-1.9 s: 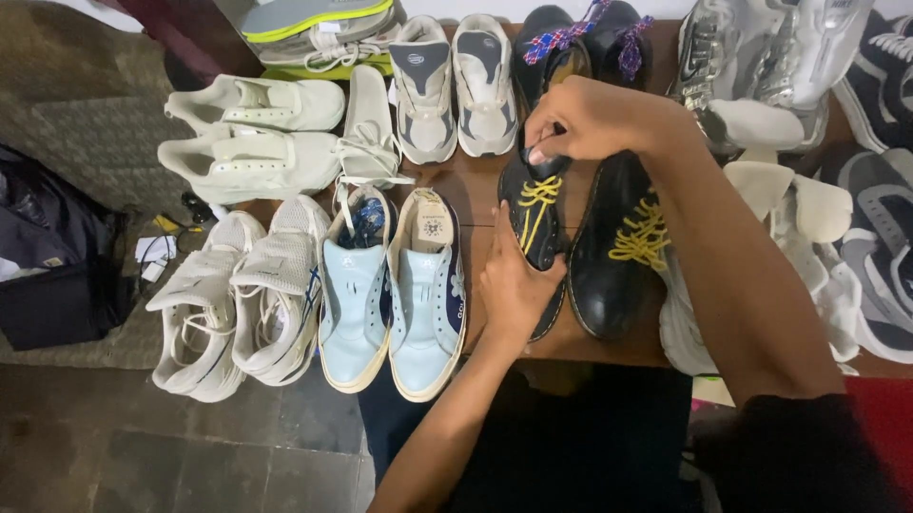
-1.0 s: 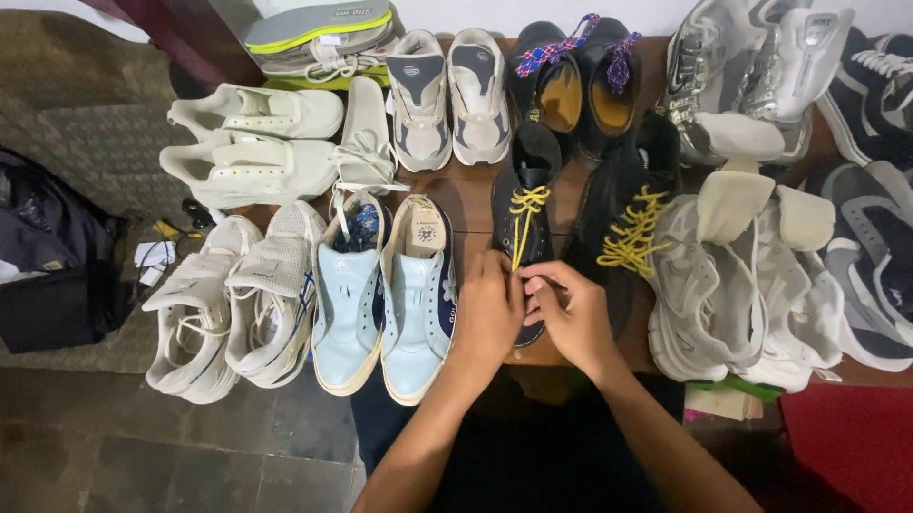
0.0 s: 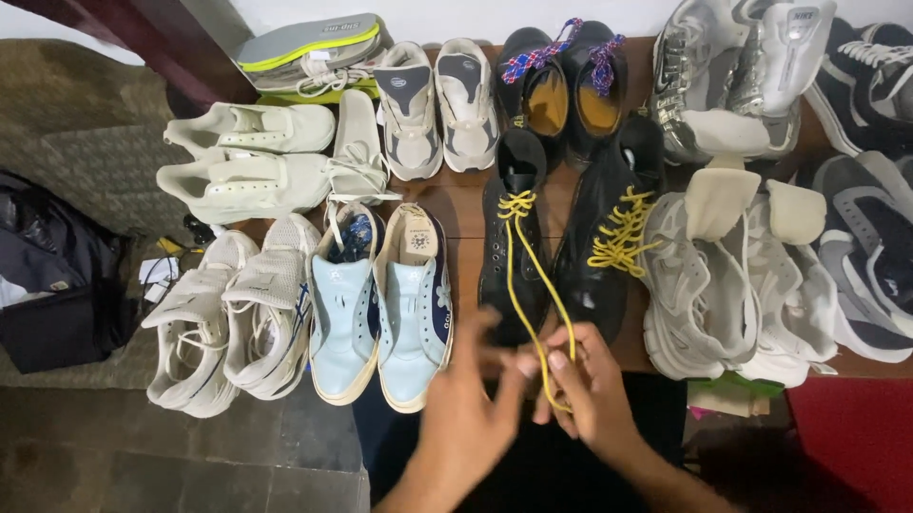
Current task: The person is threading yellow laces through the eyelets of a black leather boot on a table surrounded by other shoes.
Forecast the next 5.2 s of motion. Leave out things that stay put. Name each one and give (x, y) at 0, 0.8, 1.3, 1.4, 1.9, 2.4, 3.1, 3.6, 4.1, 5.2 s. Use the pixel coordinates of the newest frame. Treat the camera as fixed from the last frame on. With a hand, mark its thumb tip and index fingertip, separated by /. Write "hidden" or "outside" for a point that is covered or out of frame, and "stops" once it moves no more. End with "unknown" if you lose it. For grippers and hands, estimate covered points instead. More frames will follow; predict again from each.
yellow shoelace: (531, 278) (507, 224) (462, 248) (528, 201) (494, 204) (500, 204) (507, 203) (510, 201) (504, 201) (534, 224)
left hand: (529, 359)/(498, 315) (204, 290)/(227, 299) (606, 276)/(620, 276) (506, 165)/outside (346, 57)/(372, 46) (456, 163)/(417, 133) (512, 232)/(514, 225) (519, 221)/(514, 217) (497, 250)/(508, 249) (472, 241)/(463, 203)
right hand: (550, 355)/(546, 352) (693, 383)/(678, 368) (724, 333)/(680, 296) (696, 273)/(681, 288) (563, 263)/(538, 263) (546, 217)/(549, 206) (526, 215)/(534, 204) (529, 245)/(524, 213) (526, 253)/(521, 167) (657, 219)/(661, 239)

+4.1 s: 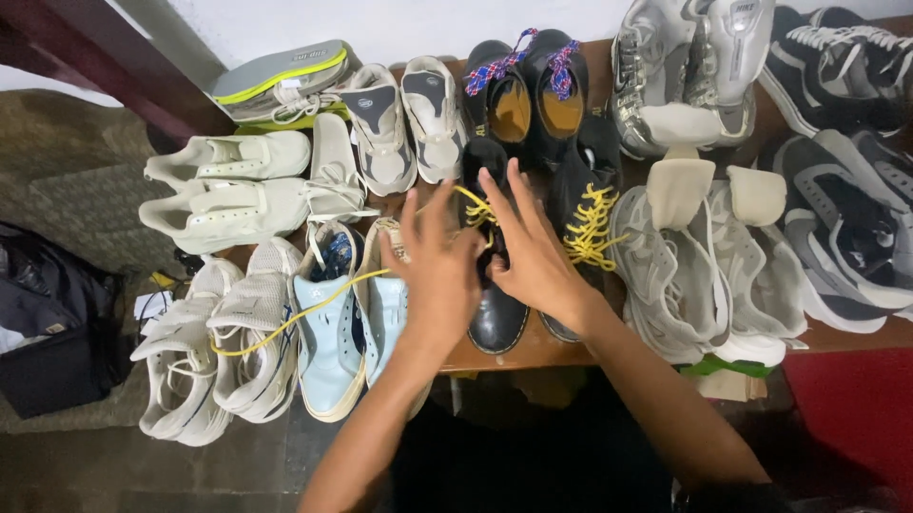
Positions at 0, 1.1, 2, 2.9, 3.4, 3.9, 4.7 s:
yellow shoelace: (474, 208) (498, 228) (512, 232) (499, 183) (497, 184) (492, 186) (504, 227)
left hand: (469, 256)/(479, 254) (442, 249)/(432, 213) (432, 300)/(449, 317) (455, 227)/(450, 227) (460, 231)/(455, 231) (460, 245)/(452, 233) (481, 251)/(450, 247)
right hand: (499, 257)/(483, 174) (608, 214)/(615, 233) (639, 140)/(602, 177) (479, 239)/(480, 242) (478, 233)/(472, 233) (475, 227)/(479, 236) (649, 213)/(642, 222)

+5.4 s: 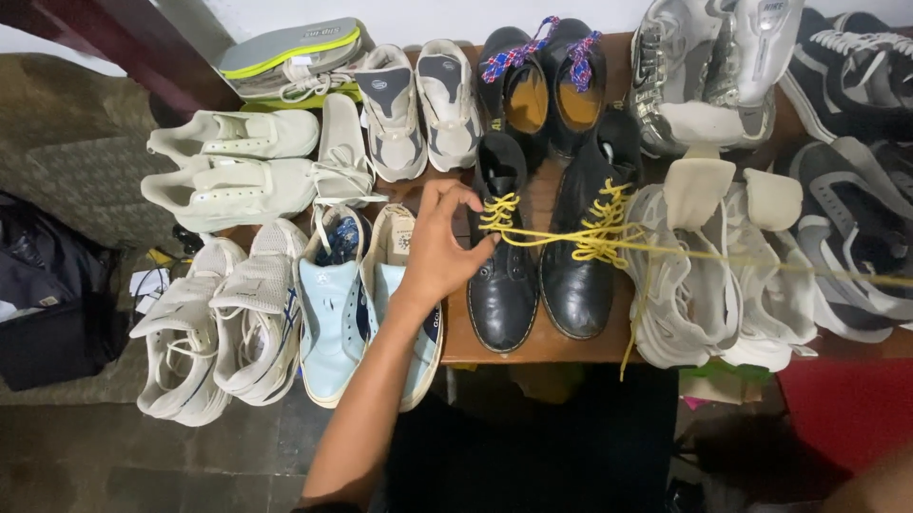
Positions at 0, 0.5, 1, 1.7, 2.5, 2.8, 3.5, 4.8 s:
yellow shoelace: (541, 239) (555, 252) (520, 226) (495, 223) (488, 214) (492, 214) (492, 214) (490, 223)
left hand: (496, 233)/(481, 213) (533, 247)/(521, 259) (437, 230)/(437, 238) (321, 259)/(296, 240) (350, 148)/(332, 105) (427, 197)/(396, 150) (500, 248)/(502, 245) (478, 278)/(487, 281)

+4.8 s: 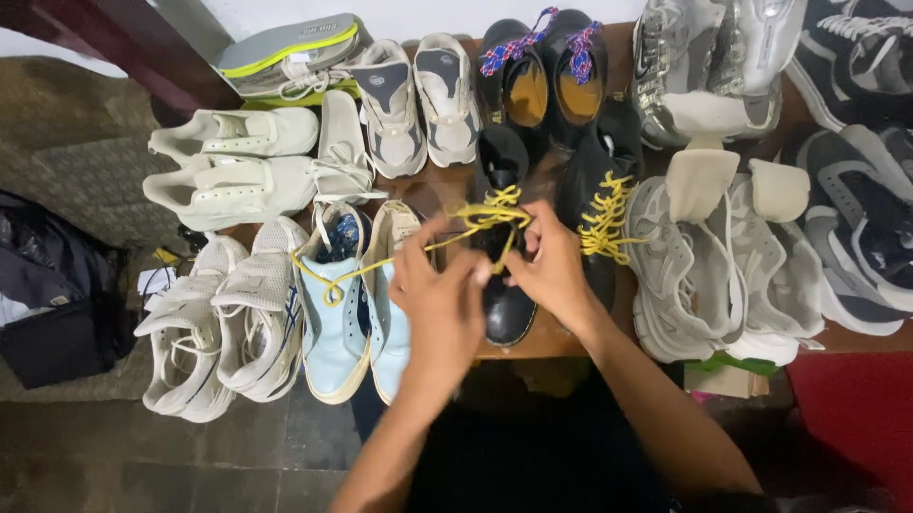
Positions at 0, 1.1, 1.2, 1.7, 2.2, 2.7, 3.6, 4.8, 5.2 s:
yellow shoelace: (489, 217) (506, 213) (503, 211) (500, 208) (540, 213) (506, 216) (494, 205) (487, 201) (487, 203)
left hand: (477, 273)/(486, 276) (444, 241)/(438, 202) (466, 236)/(446, 203) (447, 240)/(452, 264) (415, 286)/(431, 296) (539, 310)/(544, 269) (448, 237)/(467, 236) (456, 221)/(454, 218) (452, 227)/(455, 221)
right hand: (514, 253)/(516, 214) (631, 265)/(642, 277) (658, 267)/(653, 241) (526, 207)/(519, 202) (667, 140)/(662, 163) (539, 271)/(541, 289) (548, 194)/(564, 151) (494, 238)/(486, 220) (488, 233)/(483, 223)

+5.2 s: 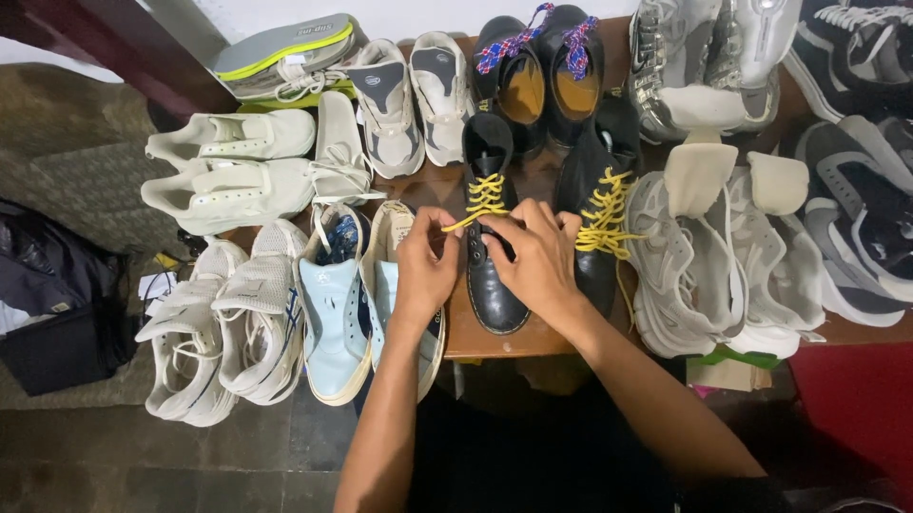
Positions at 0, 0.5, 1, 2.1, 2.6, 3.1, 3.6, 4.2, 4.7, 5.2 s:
yellow shoelace: (485, 205) (485, 204) (487, 204) hidden hidden (525, 250) (492, 228) stops
left hand: (451, 230)/(454, 224) (466, 224)/(458, 224) (478, 237)/(465, 242) (483, 242)/(476, 232) (484, 236)/(473, 205) (541, 272)/(549, 241) (354, 268)/(360, 251) (451, 253)/(449, 237) (489, 240)/(487, 251) (478, 248)/(479, 263)

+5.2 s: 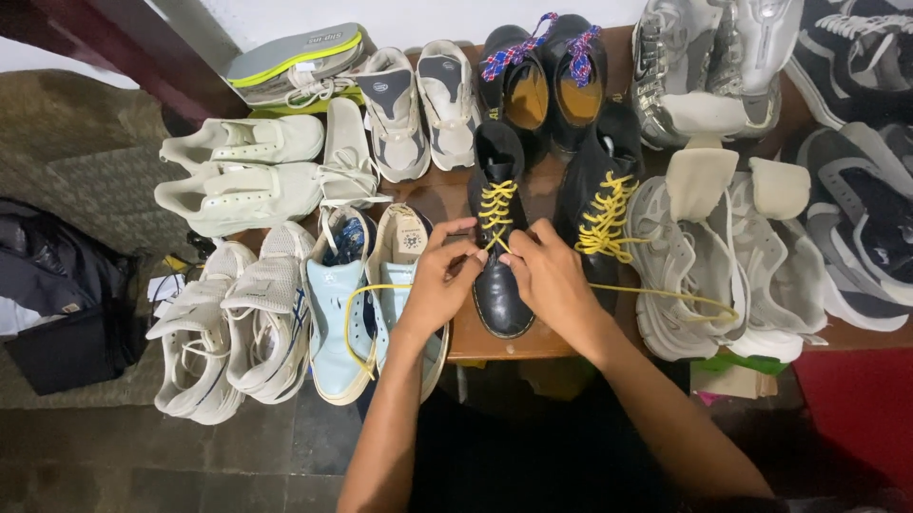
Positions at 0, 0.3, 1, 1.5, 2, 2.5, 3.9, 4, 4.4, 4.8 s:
left hand: (482, 250)/(483, 265) (482, 251)/(484, 267) (532, 304)/(529, 207) (354, 213)/(339, 173) (508, 263)/(505, 271) (506, 250)/(509, 242) (502, 236)/(502, 236) (504, 235)/(502, 237) (501, 237)/(502, 238) (486, 294)/(495, 286)
right hand: (505, 256)/(521, 261) (516, 250)/(525, 261) (542, 271)/(544, 297) (578, 266)/(575, 291) (530, 236)/(528, 226) (529, 231)/(530, 224) (516, 260)/(521, 225) (518, 256)/(524, 229) (517, 273)/(525, 229) (525, 266)/(528, 218)

